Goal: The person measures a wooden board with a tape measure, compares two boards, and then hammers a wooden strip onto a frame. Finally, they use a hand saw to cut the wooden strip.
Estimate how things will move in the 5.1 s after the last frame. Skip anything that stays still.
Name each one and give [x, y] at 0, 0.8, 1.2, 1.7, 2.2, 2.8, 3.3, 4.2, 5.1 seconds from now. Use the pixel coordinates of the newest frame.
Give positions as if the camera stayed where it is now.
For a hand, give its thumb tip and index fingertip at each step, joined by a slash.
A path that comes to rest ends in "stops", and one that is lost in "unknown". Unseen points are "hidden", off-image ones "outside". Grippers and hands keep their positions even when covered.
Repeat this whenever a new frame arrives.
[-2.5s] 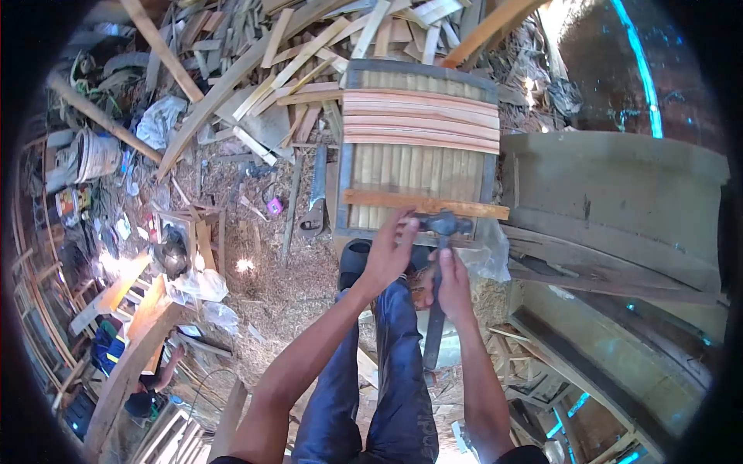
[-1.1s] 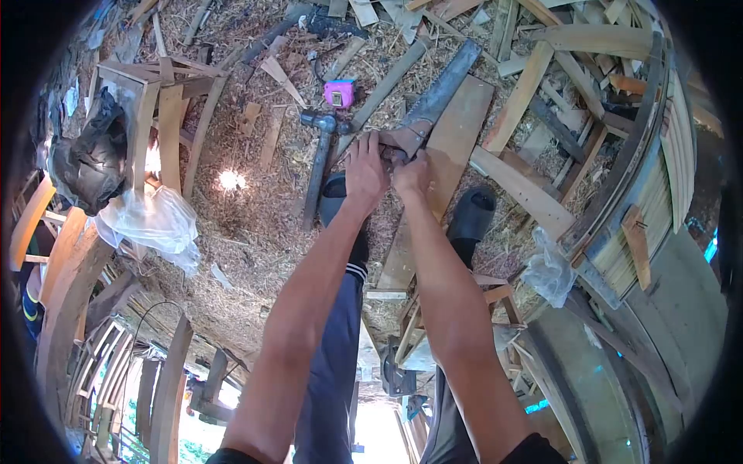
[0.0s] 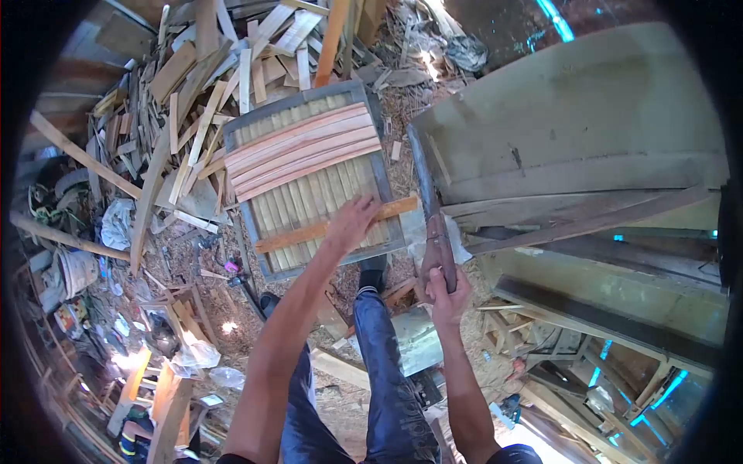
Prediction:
hand saw: [432, 209] [446, 195] [430, 194] [420, 197] [424, 208] [415, 225] [419, 219] [416, 198] [417, 198]
notched tan wooden strip: [337, 225] [351, 202] stops
left hand: [376, 223]/[380, 202] [406, 191]/[404, 175] [401, 172]/[384, 156] [404, 180]/[388, 157] [403, 186]/[396, 180] stops
right hand: [436, 269]/[436, 275] [453, 246]/[459, 254] [441, 250]/[447, 255] [432, 250]/[434, 260] [435, 242]/[434, 251] [417, 259]/[418, 256] [425, 261]/[424, 260] [421, 230]/[421, 228] [421, 233]/[421, 233]

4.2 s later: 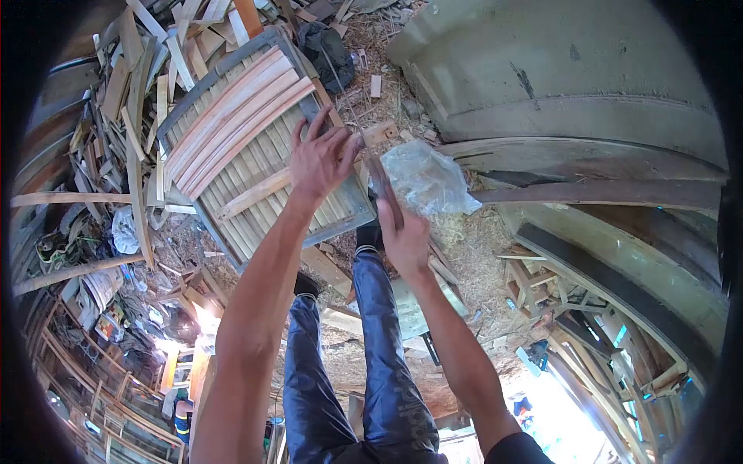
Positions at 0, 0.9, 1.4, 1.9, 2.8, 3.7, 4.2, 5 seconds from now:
hand saw: [371, 160] [370, 160] [390, 213] [396, 220] [398, 221] [402, 211] [402, 210] [399, 219]
right hand: [379, 205]/[384, 198] [378, 211]/[384, 206] [398, 264]/[400, 256] [403, 266]/[405, 257] [403, 267]/[405, 265] [411, 270]/[415, 261] [411, 261]/[414, 256] [410, 263]/[412, 250]

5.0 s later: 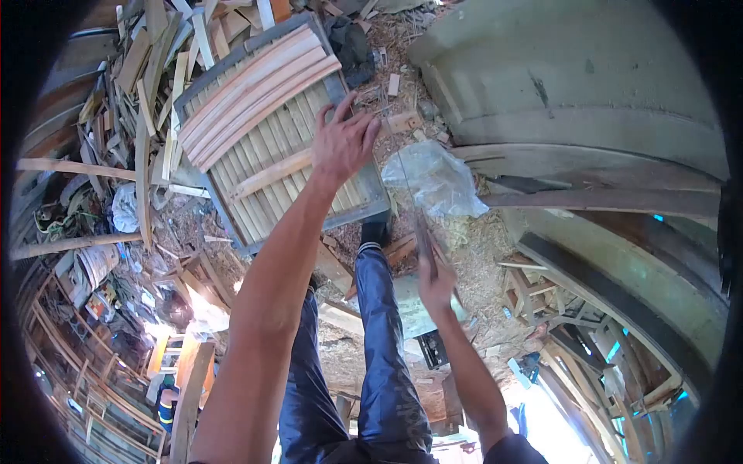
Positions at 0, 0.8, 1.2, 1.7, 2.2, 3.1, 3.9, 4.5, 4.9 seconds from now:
hand saw: [414, 209] [382, 119] [398, 160] [395, 131] [386, 119] [424, 99] [415, 151] [411, 176] [455, 144]
left hand: [378, 122]/[374, 123] [376, 124]/[373, 125] [377, 123]/[373, 126] [357, 91]/[348, 75] [355, 91]/[332, 62] [351, 99]/[331, 67] stops
right hand: [423, 253]/[424, 241] [401, 184]/[402, 194] [408, 213]/[412, 213] [402, 202]/[413, 204] [396, 190]/[404, 199] [470, 160]/[470, 209] [444, 210]/[450, 248] [427, 242]/[442, 249] [462, 233]/[442, 273]

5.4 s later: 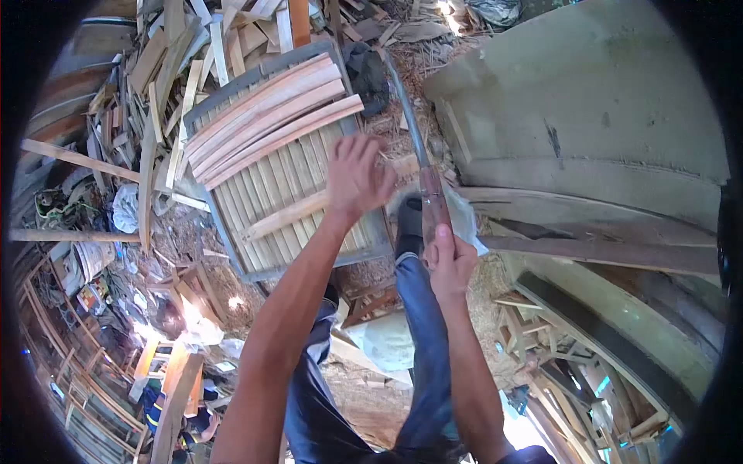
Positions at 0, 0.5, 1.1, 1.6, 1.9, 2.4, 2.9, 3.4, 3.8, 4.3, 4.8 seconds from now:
hand saw: [423, 160] [403, 145] [449, 231] [418, 277] [392, 260] [377, 250] [411, 266] [419, 254] [420, 255] [421, 260] [421, 278]
notched tan wooden strip: [337, 196] [330, 204] [323, 212] [314, 222] [312, 220] [305, 234] [329, 237] [335, 240] stops
left hand: [386, 165]/[382, 147] [391, 186]/[384, 158] [400, 197]/[391, 178] [384, 219]/[389, 199] [373, 220]/[376, 196] [366, 232]/[367, 210] [387, 235]/[387, 215] [397, 231]/[392, 214] [398, 233]/[395, 211] stops
right hand: [444, 225]/[437, 260] [434, 203]/[436, 239] [467, 263]/[456, 270] [444, 299]/[435, 305] [420, 282]/[417, 288] [411, 278]/[412, 286] [428, 295]/[423, 301] [433, 288]/[425, 297] [428, 294]/[422, 299] [430, 298]/[426, 297] [429, 308]/[424, 310]

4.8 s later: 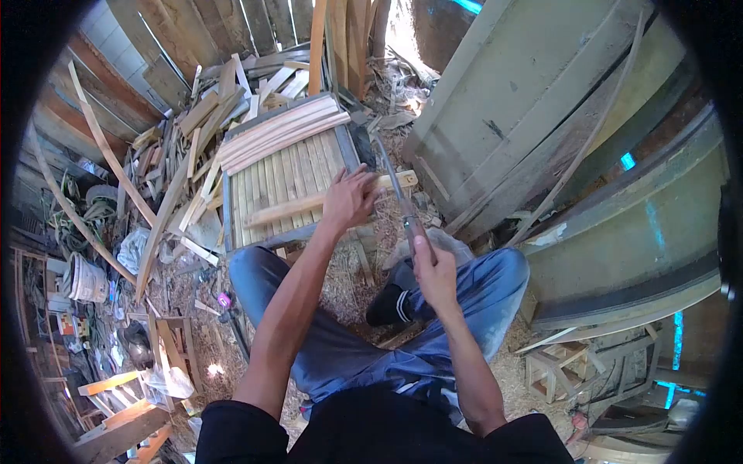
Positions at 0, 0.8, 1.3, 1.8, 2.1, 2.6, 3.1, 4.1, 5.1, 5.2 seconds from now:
hand saw: [403, 202] [396, 187] [400, 194] [395, 182] [394, 188] [396, 179] [414, 229] [403, 198] [399, 194] [390, 177]
left hand: [383, 189]/[375, 174] [385, 187]/[378, 173] [384, 185]/[377, 169] [382, 182]/[375, 169] [381, 185]/[375, 171] [380, 180]/[371, 166] [378, 182]/[372, 169] [368, 159]/[361, 146] [379, 188]/[370, 178] [378, 187]/[369, 177]
right hand: [420, 238]/[419, 265] [408, 225]/[404, 248] [412, 219]/[416, 245] [411, 225]/[405, 250] [405, 223]/[403, 251] [415, 218]/[406, 241] [424, 264]/[430, 285] [425, 241]/[432, 259] [414, 230]/[418, 239] [400, 205]/[405, 216]

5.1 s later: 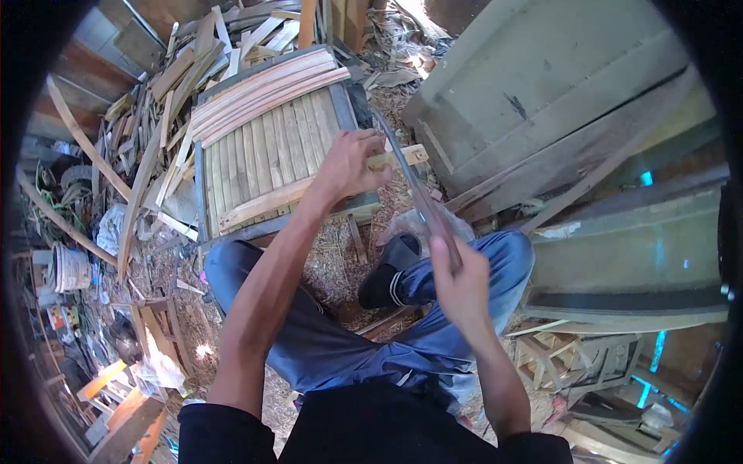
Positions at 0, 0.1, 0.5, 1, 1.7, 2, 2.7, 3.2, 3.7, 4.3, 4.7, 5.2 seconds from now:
hand saw: [417, 189] [405, 164] [404, 166] [408, 174] [420, 210] [414, 187] [416, 212] [418, 212] [414, 183] [425, 210] [420, 186] [432, 223]
right hand: [435, 240]/[435, 246] [417, 203]/[420, 213] [418, 207]/[417, 219] [421, 224]/[418, 238] [438, 268]/[435, 270] [432, 229]/[432, 235] [435, 283]/[431, 291] [435, 270]/[430, 271] [433, 236]/[428, 241] [436, 279]/[433, 272] [426, 263]/[426, 263] [445, 297]/[443, 278]

